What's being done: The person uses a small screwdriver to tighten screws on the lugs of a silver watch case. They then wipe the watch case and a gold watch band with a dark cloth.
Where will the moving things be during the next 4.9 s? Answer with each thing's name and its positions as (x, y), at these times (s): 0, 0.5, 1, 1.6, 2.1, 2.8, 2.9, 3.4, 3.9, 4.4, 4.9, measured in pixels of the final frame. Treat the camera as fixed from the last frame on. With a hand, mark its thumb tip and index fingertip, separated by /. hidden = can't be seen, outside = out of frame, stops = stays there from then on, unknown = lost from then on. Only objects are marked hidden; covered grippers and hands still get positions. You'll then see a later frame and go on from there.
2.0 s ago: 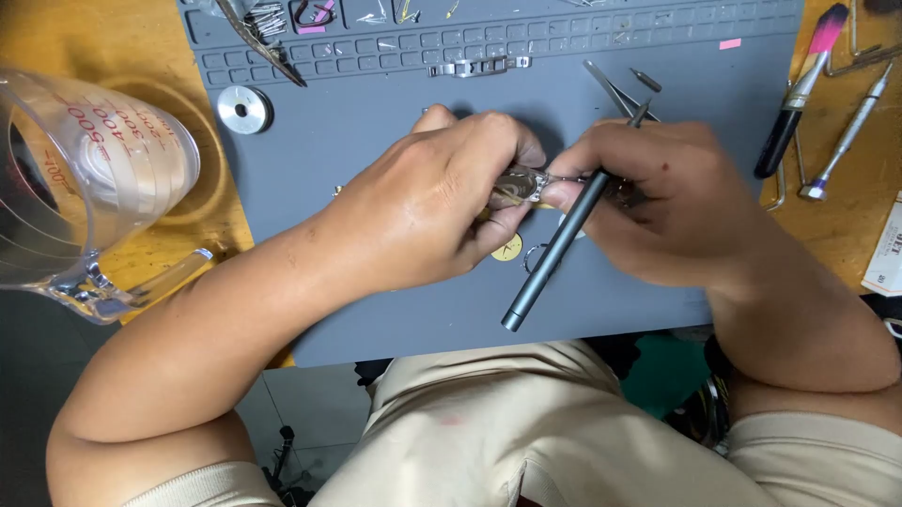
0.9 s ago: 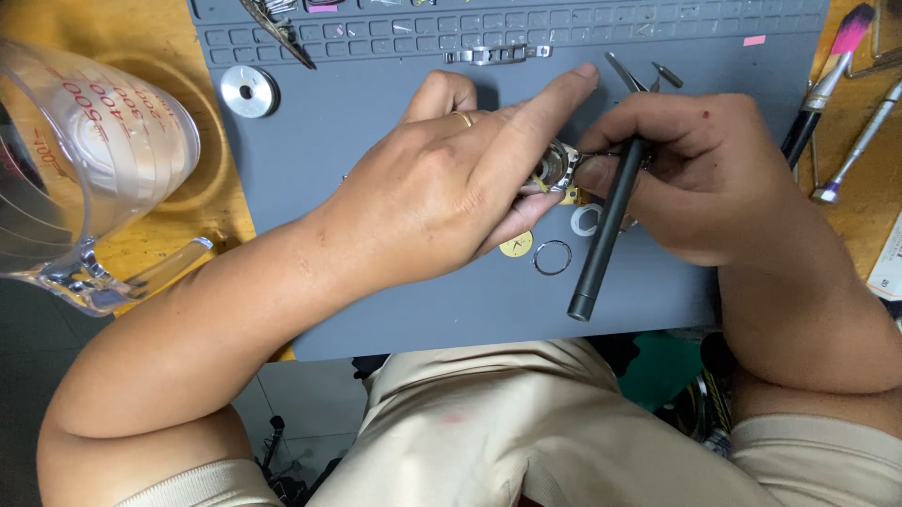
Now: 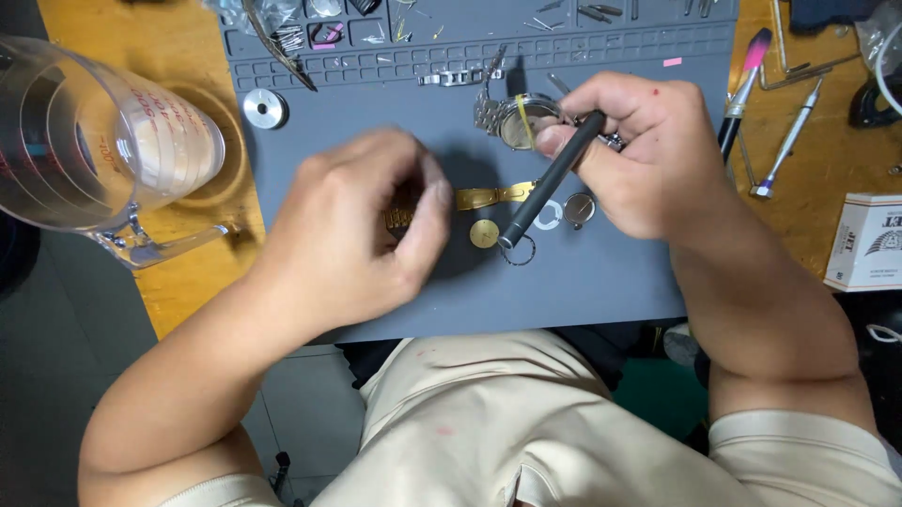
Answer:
silver watch case with metal bracelet: (527, 121) (530, 146) (512, 143) (495, 119) (490, 111) (458, 85) (458, 88) (467, 101) (474, 114) (484, 114) (494, 112)
dark gray pen-style screwdriver: (561, 168) (560, 199) (546, 202) (545, 160) (539, 159) (682, 121) (670, 110) (604, 46) stops
left hand: (441, 184)/(424, 207) (522, 143)/(569, 116) (516, 156)/(534, 123) (509, 124)/(497, 152) (509, 131)/(514, 91) (486, 105)/(487, 122) (486, 107)/(487, 124) (497, 112)/(498, 133) (501, 128)/(494, 142) (500, 130)/(513, 95) (500, 130)/(521, 96)
right hand: (543, 135)/(553, 133) (542, 161)/(553, 159) (547, 162)/(546, 155) (559, 141)/(563, 120) (533, 140)/(537, 114) (734, 33)/(733, 97) (622, 99)/(674, 122) (523, 142)/(541, 93) (538, 127)/(538, 112) (558, 114)/(562, 114) (563, 113)/(564, 105)

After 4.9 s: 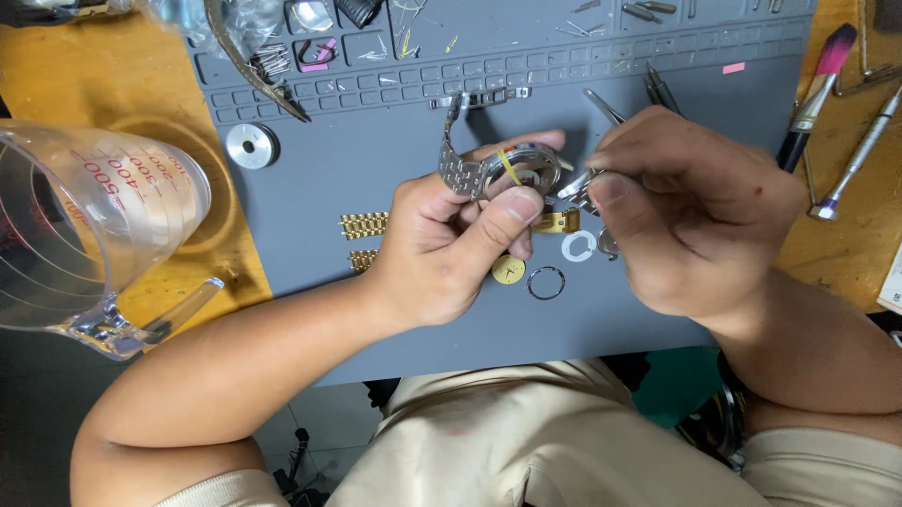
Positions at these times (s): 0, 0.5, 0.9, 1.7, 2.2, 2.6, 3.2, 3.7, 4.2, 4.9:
silver watch case with metal bracelet: (519, 170) (531, 187) (531, 187) (536, 195) (537, 191) (531, 189) (525, 182) (519, 170) (518, 177) (515, 197)
left hand: (528, 199)/(550, 147) (541, 214)/(562, 158) (540, 215)/(561, 159) (545, 220)/(561, 159) (545, 217)/(560, 158) (542, 212)/(558, 166) (544, 211)/(553, 198) (541, 200)/(536, 230) (549, 213)/(541, 233) (544, 223)/(541, 230)
right hand: (604, 175)/(605, 163) (608, 180)/(619, 175) (603, 182)/(612, 176) (607, 178)/(625, 178) (596, 173)/(611, 180) (583, 184)/(594, 179) (566, 183)/(583, 175) (558, 194)/(586, 185) (545, 234)/(636, 244) (667, 122)/(683, 93)

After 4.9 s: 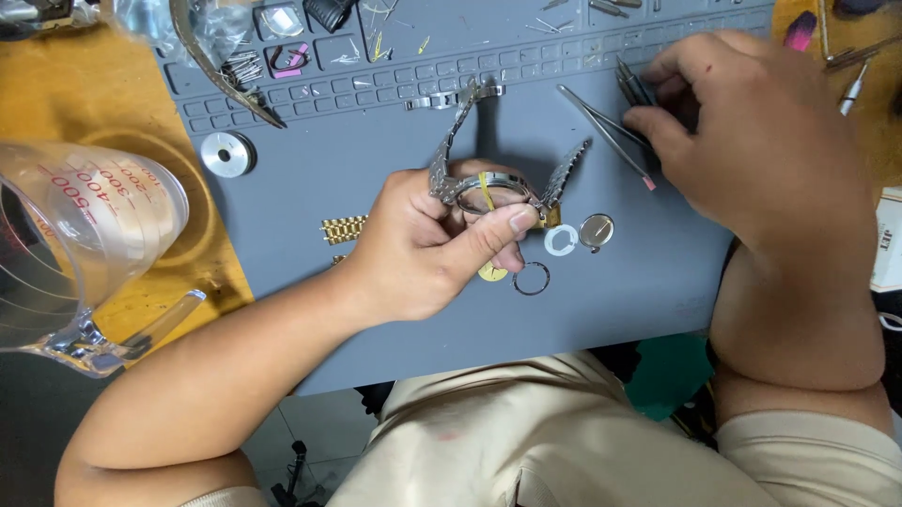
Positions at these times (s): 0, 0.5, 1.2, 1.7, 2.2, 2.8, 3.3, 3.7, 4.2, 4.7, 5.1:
silver watch case with metal bracelet: (493, 194) (494, 195) (464, 165) (460, 166) (465, 173) (458, 168) (457, 166) (459, 167) (463, 174) (465, 182) (467, 180)
dark gray pen-style screwdriver: (643, 96) (679, 87) (691, 163) (617, 179) (719, 214) (658, 252) (636, 260) (644, 260) (648, 269) (652, 276) (661, 271)
left hand: (523, 219)/(521, 226) (523, 219)/(525, 221) (500, 187)/(500, 204) (496, 184)/(499, 232) (500, 193)/(503, 212) (499, 186)/(496, 244) (497, 185)/(498, 245) (497, 189)/(507, 208) (499, 197)/(503, 231) stops
right hand: (640, 115)/(654, 86) (659, 87)/(663, 79) (729, 103)/(721, 95) (592, 145)/(628, 85) (605, 164)/(591, 153) (540, 203)/(564, 180) (550, 213)/(549, 206) (546, 202)/(550, 198) (542, 204)/(545, 207) (537, 225)/(553, 215) (547, 215)/(555, 218)

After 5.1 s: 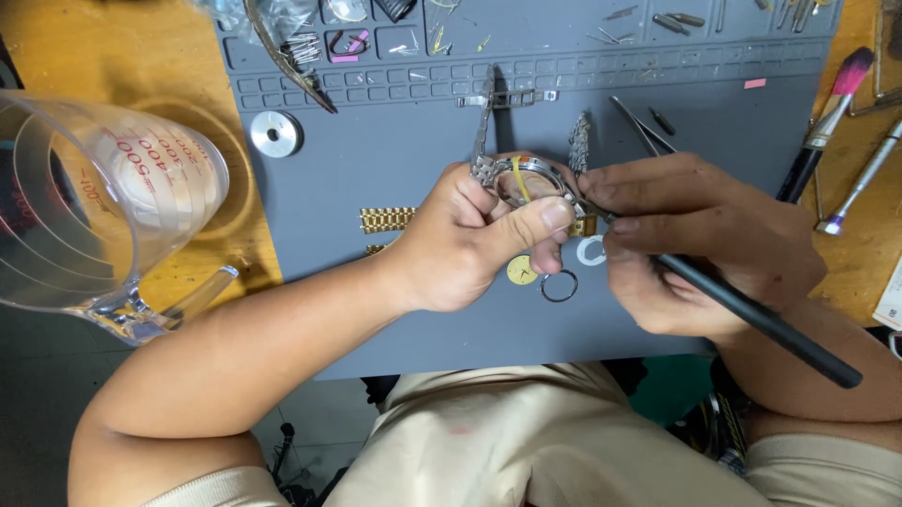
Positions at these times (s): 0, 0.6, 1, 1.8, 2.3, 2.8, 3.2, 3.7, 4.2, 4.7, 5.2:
dark gray pen-style screwdriver: (719, 290) (715, 291) (715, 292) (716, 305) (738, 292) (721, 294) (722, 292) (730, 294) (724, 292) stops
right hand: (602, 224)/(614, 228) (603, 233)/(614, 224) (603, 237)/(612, 223) (592, 243)/(602, 239) (637, 220)/(641, 228) (616, 239)/(618, 227) (622, 243)/(620, 228) (624, 255)/(624, 230) (625, 241)/(618, 226) (618, 238)/(618, 229) (615, 242)/(616, 229)

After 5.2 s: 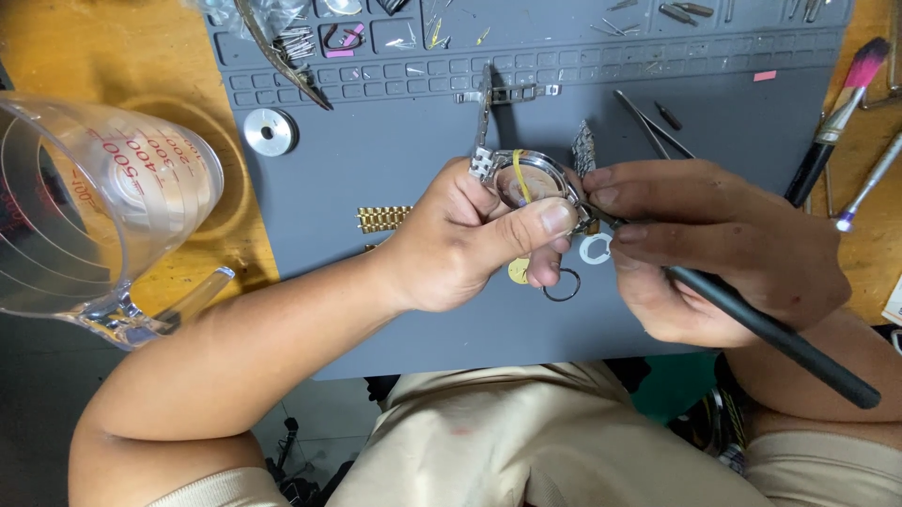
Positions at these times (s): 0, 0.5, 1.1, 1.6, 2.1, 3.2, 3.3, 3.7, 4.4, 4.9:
silver watch case with metal bracelet: (530, 180) (530, 180) (534, 185) (530, 186) (528, 186) (538, 213) (543, 214) (546, 213) (551, 207) (563, 225)
dark gray pen-style screwdriver: (729, 301) (726, 303) (727, 317) (723, 320) (731, 315) (654, 273) (657, 281) (672, 288) (680, 286) (677, 297)
left hand: (563, 215)/(557, 243) (562, 214)/(556, 242) (565, 221)/(559, 252) (562, 221)/(547, 267) (559, 222)/(549, 258) (571, 241)/(576, 254) (572, 239)/(579, 254) (580, 238)/(580, 267) (569, 218)/(542, 254) (574, 237)/(561, 239)
right hand: (619, 247)/(620, 233) (618, 257)/(618, 239) (610, 246)/(609, 241) (608, 253)/(603, 242) (623, 252)/(626, 240) (573, 249)/(602, 231) (578, 249)/(604, 236) (587, 241)/(599, 239) (586, 225)/(606, 236) (589, 238)/(604, 254)

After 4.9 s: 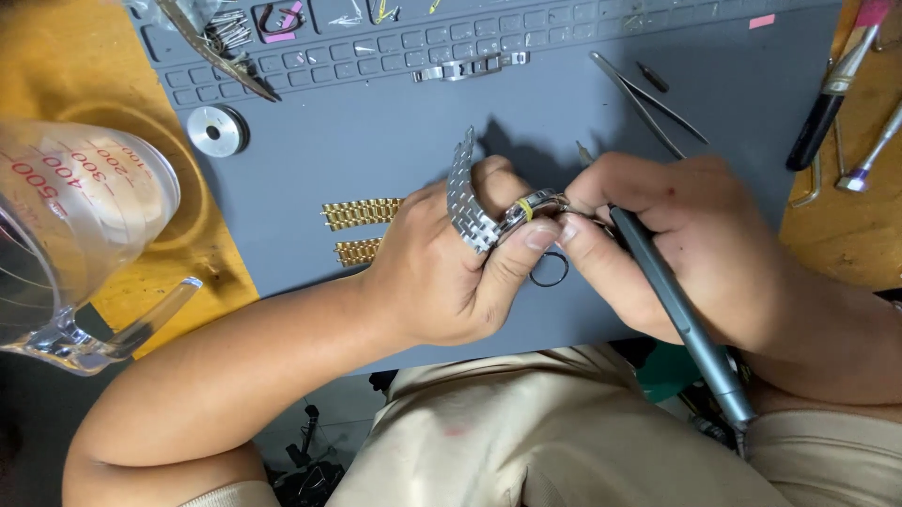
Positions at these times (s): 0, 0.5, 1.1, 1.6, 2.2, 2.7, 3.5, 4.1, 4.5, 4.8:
silver watch case with metal bracelet: (531, 211) (532, 223) (526, 209) (527, 204) (528, 184) (531, 186) (502, 204) stops
dark gray pen-style screwdriver: (662, 283) (662, 287) (658, 282) (649, 274) (657, 248) (668, 247) (643, 240) (659, 243) (660, 226) (664, 243)
left hand: (538, 227)/(530, 228) (546, 242)/(546, 230) (536, 224)/(544, 221) (539, 231)/(538, 217) (528, 227)/(548, 207) (539, 223)/(500, 240) (527, 228)/(516, 201) (531, 229)/(508, 218) (522, 211)/(502, 207) (523, 224)/(508, 235)
right hand: (564, 222)/(582, 238) (565, 233)/(583, 235) (567, 221)/(585, 221) (561, 221)/(582, 198) (558, 212)/(553, 194) (562, 211)/(571, 211) (547, 206)/(567, 194) (552, 211)/(566, 197) (562, 191)/(572, 176) (548, 218)/(552, 199)

